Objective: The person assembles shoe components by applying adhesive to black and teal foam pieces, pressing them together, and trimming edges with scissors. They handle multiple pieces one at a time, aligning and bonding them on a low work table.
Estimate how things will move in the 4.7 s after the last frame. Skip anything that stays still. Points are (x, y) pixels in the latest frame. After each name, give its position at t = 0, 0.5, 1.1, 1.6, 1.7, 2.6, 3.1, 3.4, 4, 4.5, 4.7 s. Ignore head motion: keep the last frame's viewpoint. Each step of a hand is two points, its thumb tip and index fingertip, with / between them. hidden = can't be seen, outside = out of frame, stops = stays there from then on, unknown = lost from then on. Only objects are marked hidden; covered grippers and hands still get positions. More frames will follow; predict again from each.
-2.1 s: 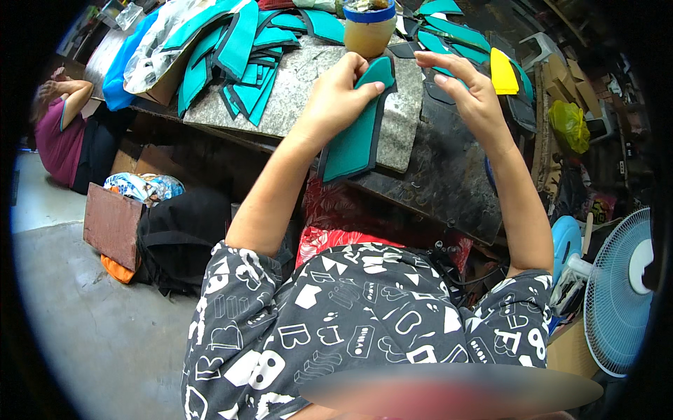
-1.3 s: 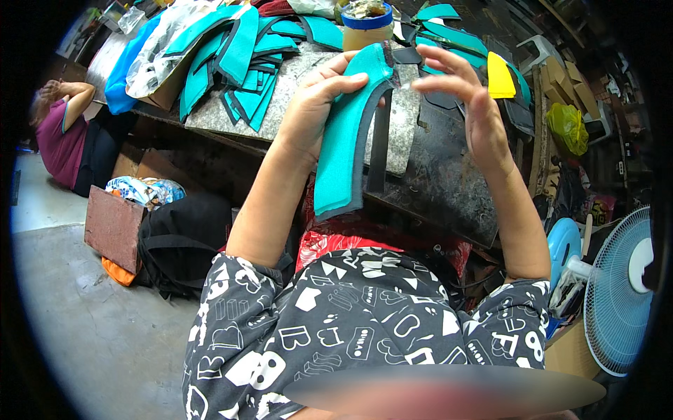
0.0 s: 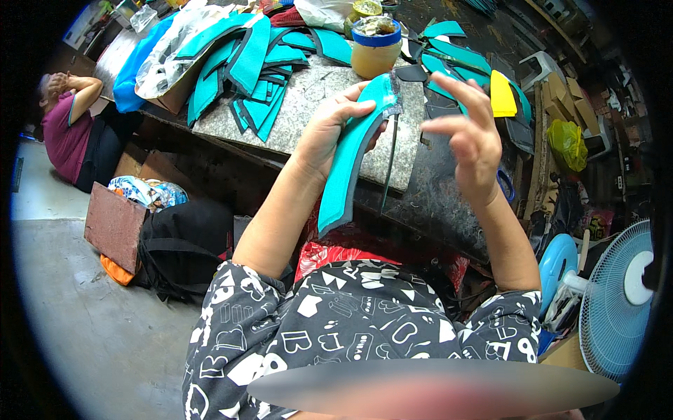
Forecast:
teal foam shoe upper with black edging: (350, 149) (387, 139) (376, 127) stops
glue jar with blue rim: (375, 49) (375, 49) (375, 49) (375, 49) (375, 46) (400, 26) stops
white cloth rag: (324, 13) (324, 13) (324, 13) (324, 13) (324, 13) (324, 13) (324, 13) outside (353, 17) (363, 28) (384, 40)
left hand: (373, 107)/(392, 86) (350, 103)/(357, 71) (355, 79)/(356, 64) outside outside (360, 20)/outside (319, 10)/outside (319, 4)/(301, 1) (352, 54)/(354, 50) (321, 65)/(324, 59) (319, 67)/(319, 63)
right hand: (441, 138)/(424, 99) (402, 125)/(411, 81) (413, 55)/(433, 23) (370, 60)/(415, 8) (367, 63)/(413, 11) (395, 31)/(430, 14) (392, 39)/(445, 14) (403, 30)/(455, 7) (384, 33)/(422, 9) (405, 22)/outside (423, 26)/outside

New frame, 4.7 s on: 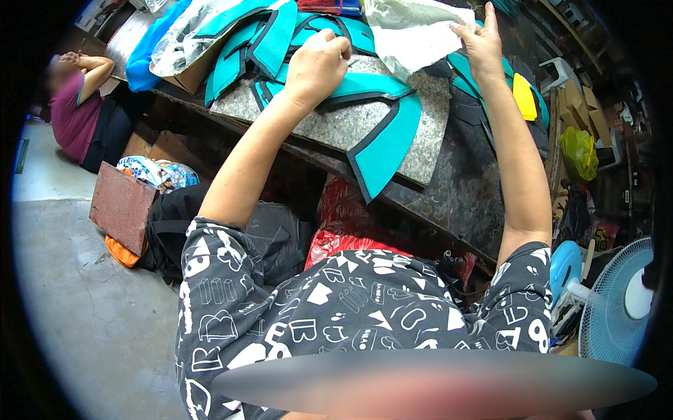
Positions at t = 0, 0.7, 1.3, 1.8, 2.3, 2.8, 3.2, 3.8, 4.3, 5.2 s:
teal foam shoe upper with black edging: (400, 122) (397, 120) (364, 89) (315, 55) stops
glue jar with blue rim: (433, 24) (433, 24) (433, 24) (433, 24) (433, 24) (436, 21) (438, 22) (432, 31) (432, 35) (433, 45)
white cloth rag: (413, 34) (439, 51) (467, 38) (429, 68) (408, 94) (413, 107) (413, 107) (413, 107) (413, 107) (384, 119)
left hand: (345, 54)/(345, 51) (363, 92)/(370, 67) (388, 27)/outside (415, 91)/(395, 57) (393, 147)/(396, 118) (442, 54)/(429, 17) (444, 17)/outside (438, 0)/outside (434, 48)/(442, 28) (387, 110)/(404, 90)
right hand: (451, 23)/(487, 0) (479, 65)/(506, 45) (507, 32)/(531, 2) (475, 76)/(504, 57) (466, 84)/(494, 47) (425, 31)/(471, 9) (425, 35)/(471, 13) (430, 36)/(439, 17) (475, 54)/(476, 37) (427, 105)/(428, 83)

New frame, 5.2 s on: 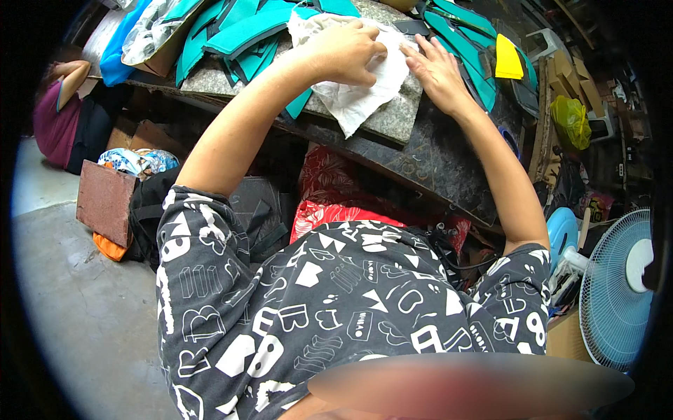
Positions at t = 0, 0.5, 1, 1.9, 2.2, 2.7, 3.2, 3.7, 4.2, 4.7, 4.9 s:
white cloth rag: (360, 82) (360, 83) (366, 81) (396, 58) (390, 67) (387, 63) (377, 61) (380, 58) (373, 51) (394, 40) (401, 42)
left hand: (362, 73)/(380, 52) (363, 71)/(377, 52) (367, 62)/(375, 49) (384, 64)/(396, 46) (386, 62)/(394, 44) (384, 65)/(389, 43) (383, 68)/(396, 46) (378, 72)/(394, 54) (353, 81)/(338, 63) (347, 51)/(354, 29) (385, 62)/(379, 39)
right hand: (405, 65)/(405, 44) (408, 69)/(404, 42) (401, 113)/(385, 86) (369, 148)/(372, 102) (407, 90)/(404, 66) (381, 125)/(379, 92) (412, 111)/(405, 89) (427, 60)/(427, 46) (402, 30)/outside (421, 5)/outside outside

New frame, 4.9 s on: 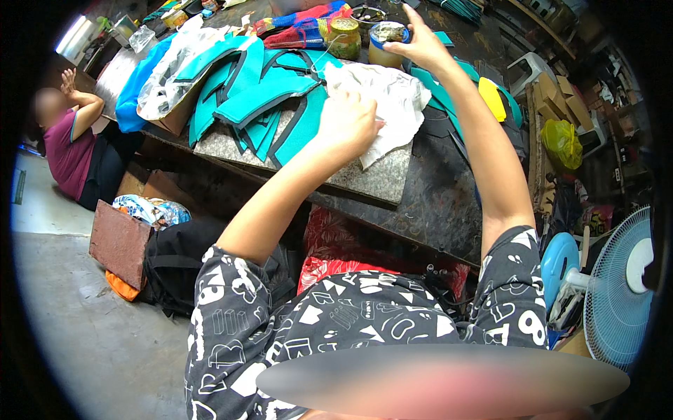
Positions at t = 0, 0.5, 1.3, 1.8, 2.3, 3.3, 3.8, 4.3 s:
glue jar with blue rim: (387, 45) (411, 21) (390, 49) (389, 50) (385, 50) (382, 48) (382, 48) (378, 45)
white cloth rag: (385, 107) (402, 85) (389, 83) stops
left hand: (375, 124)/(368, 102) (395, 108)/(390, 84) (409, 35)/(390, 18) (396, 46)/(403, 28) (400, 43)/(380, 20) (390, 43)/(379, 9) (386, 41)/(374, 11) (424, 160)/(432, 126)
right hand: (387, 47)/(404, 11) (409, 24)/outside (379, 53)/(422, 19) (379, 52)/(420, 18) (388, 53)/(400, 25) (404, 20)/(391, 24) (450, 96)/(435, 84) (419, 182)/(420, 150)

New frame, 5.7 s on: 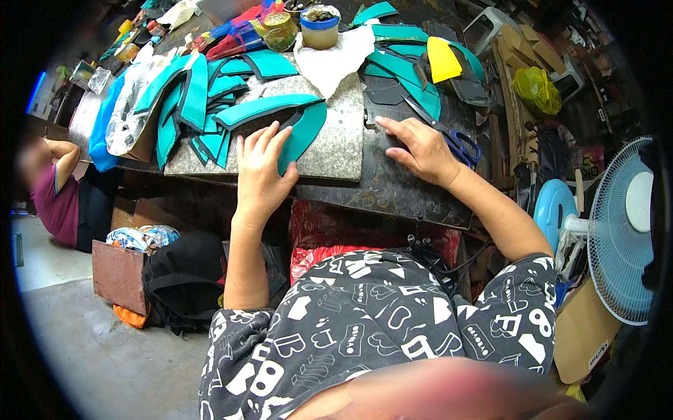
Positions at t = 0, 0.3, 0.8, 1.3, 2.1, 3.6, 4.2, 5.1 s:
teal foam shoe upper with black edging: (374, 13) (374, 13) (374, 13) (374, 13) (374, 13) (374, 13) (377, 17) (316, 143)
left hand: (290, 163)/(289, 127) (315, 146)/(317, 121) (321, 147)/(319, 128) (332, 150)/(320, 129) (344, 153)/(326, 130) (349, 159)/(333, 132) (352, 159)/(334, 131) (324, 115)/(323, 106)
right hand: (387, 150)/(380, 116) (383, 86)/(377, 64) (464, 57)/(461, 43) (485, 53)/(484, 41) (386, 67)/(383, 58) (378, 31)/(384, 2) (391, 25)/outside (344, 105)/(311, 57)

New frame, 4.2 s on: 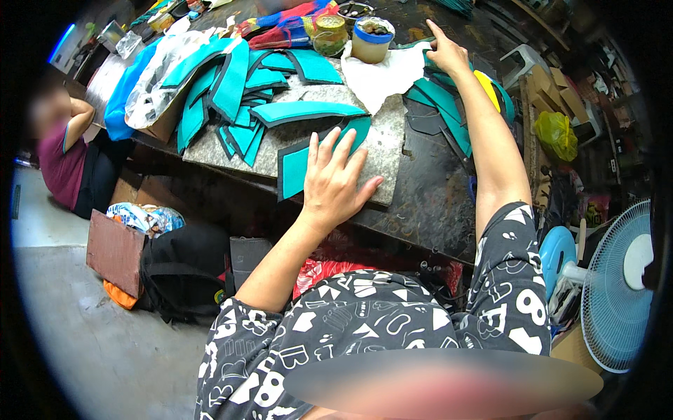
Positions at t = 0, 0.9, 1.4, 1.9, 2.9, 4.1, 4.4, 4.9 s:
teal foam shoe upper with black edging: (423, 45) (380, 154) (394, 171) (390, 176) (380, 184) (385, 162) (319, 126) (237, 92)
left hand: (376, 179)/(365, 149) (362, 134)/(361, 124) (364, 139)/(366, 124) (361, 142)/(365, 127) (338, 149)/(359, 130) (389, 191)/(378, 166) (313, 155)/(301, 131) (234, 98)/(216, 82)
right hand: (429, 53)/(427, 20) (381, 127)/(362, 75) (387, 116)/(379, 82) (404, 98)/(403, 74) (399, 143)/(391, 106) (409, 126)/(428, 67) (405, 137)/(410, 88) (395, 149)/(398, 111)

